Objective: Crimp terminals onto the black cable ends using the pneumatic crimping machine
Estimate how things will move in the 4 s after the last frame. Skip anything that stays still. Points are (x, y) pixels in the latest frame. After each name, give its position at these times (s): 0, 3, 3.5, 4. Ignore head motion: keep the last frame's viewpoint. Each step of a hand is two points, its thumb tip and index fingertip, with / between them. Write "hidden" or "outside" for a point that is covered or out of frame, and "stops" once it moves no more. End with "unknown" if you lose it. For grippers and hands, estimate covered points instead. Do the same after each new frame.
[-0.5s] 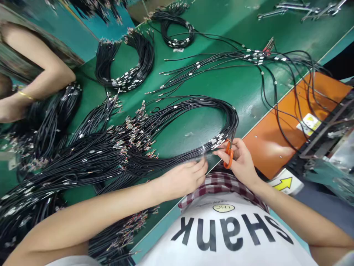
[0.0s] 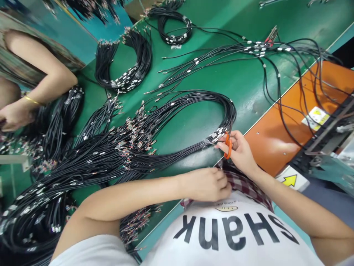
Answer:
orange-handled scissors: (228, 146) (254, 92) (269, 25) (264, 18)
long bundle of black cables: (216, 137) (216, 132) (216, 132) (214, 148)
right hand: (218, 147)/(226, 139) (261, 81)/(266, 78) outside (264, 11)/(267, 8)

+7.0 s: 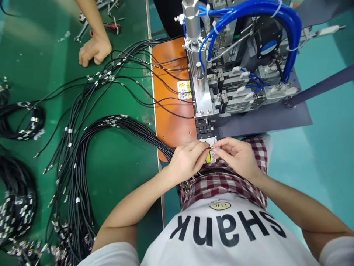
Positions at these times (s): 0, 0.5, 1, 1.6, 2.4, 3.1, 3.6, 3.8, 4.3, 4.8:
single black cable: (205, 149) (206, 141) (204, 141) (201, 142) (199, 141) stops
left hand: (208, 153)/(211, 149) (207, 145)/(213, 142) (205, 144)/(210, 141) (208, 145)/(210, 140) (203, 138)/(203, 139) (208, 139)/(206, 140) stops
right hand: (215, 150)/(213, 148) (219, 141)/(217, 141) (213, 145)/(212, 143) (208, 145)/(208, 146) (204, 143)/(204, 145) (210, 139)/(210, 140) (211, 140)/(208, 136) (211, 140)/(208, 138) (208, 141)/(208, 140) (208, 141)/(208, 140)

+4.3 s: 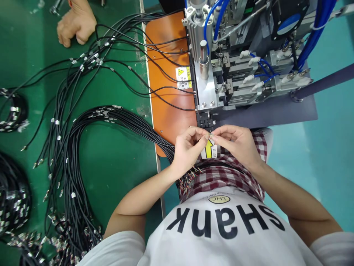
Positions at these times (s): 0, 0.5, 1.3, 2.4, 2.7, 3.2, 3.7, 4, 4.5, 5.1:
single black cable: (204, 136) (203, 136) (203, 135) (171, 128) (172, 127) stops
left hand: (213, 137)/(209, 138) (211, 137)/(209, 137) (209, 135)/(208, 137) (202, 124)/(207, 122) (201, 124)/(209, 122) stops
right hand: (212, 138)/(211, 137) (211, 137)/(211, 137) (214, 134)/(211, 130) (215, 119)/(217, 121) stops

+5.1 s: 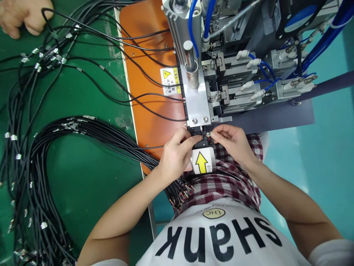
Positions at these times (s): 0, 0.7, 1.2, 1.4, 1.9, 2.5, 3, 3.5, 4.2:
right hand: (211, 134)/(212, 136) (211, 141)/(212, 143) (211, 133)/(212, 135) (211, 134)/(211, 136) (211, 134)/(211, 137) (210, 133)/(212, 137) (211, 134)/(212, 137) (211, 134)/(213, 136) (213, 143)/(212, 144)

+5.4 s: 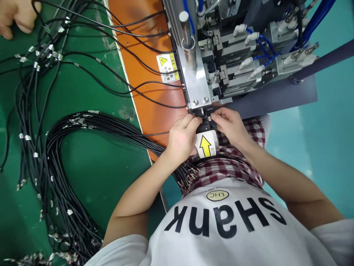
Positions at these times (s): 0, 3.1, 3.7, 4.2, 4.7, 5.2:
single black cable: (160, 133) (152, 107) stops
single black cable: hidden (178, 174) (174, 177) (179, 164) (155, 143) (156, 143)
left hand: (197, 126)/(204, 123) (161, 154)/(170, 151) (160, 166)/(168, 168) (165, 162)/(168, 159) (202, 151)/(204, 143) (208, 144)/(210, 142)
right hand: (211, 114)/(214, 121) (249, 142)/(248, 141) (240, 156)/(239, 150) (211, 176)/(204, 157) (213, 149)/(212, 144) (215, 140)/(215, 137)

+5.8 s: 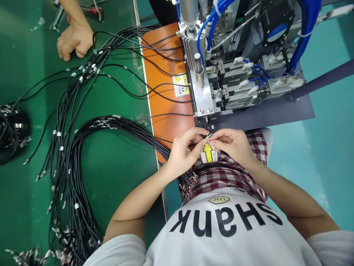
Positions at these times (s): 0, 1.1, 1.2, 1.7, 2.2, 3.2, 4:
single black cable: (167, 141) (164, 141) (164, 141) (166, 142) (167, 141) (171, 125) (172, 125)
left hand: (208, 144)/(208, 136) (206, 140)/(205, 138) (206, 139)/(205, 138) (209, 140)/(207, 139) (209, 142)/(208, 139) (201, 129)/(208, 125) (204, 129)/(209, 125)
right hand: (209, 145)/(210, 142) (208, 143)/(208, 144) (207, 142)/(208, 144) (212, 138)/(210, 137) (211, 138)/(212, 140) (214, 122)/(217, 126) (217, 124)/(218, 126)

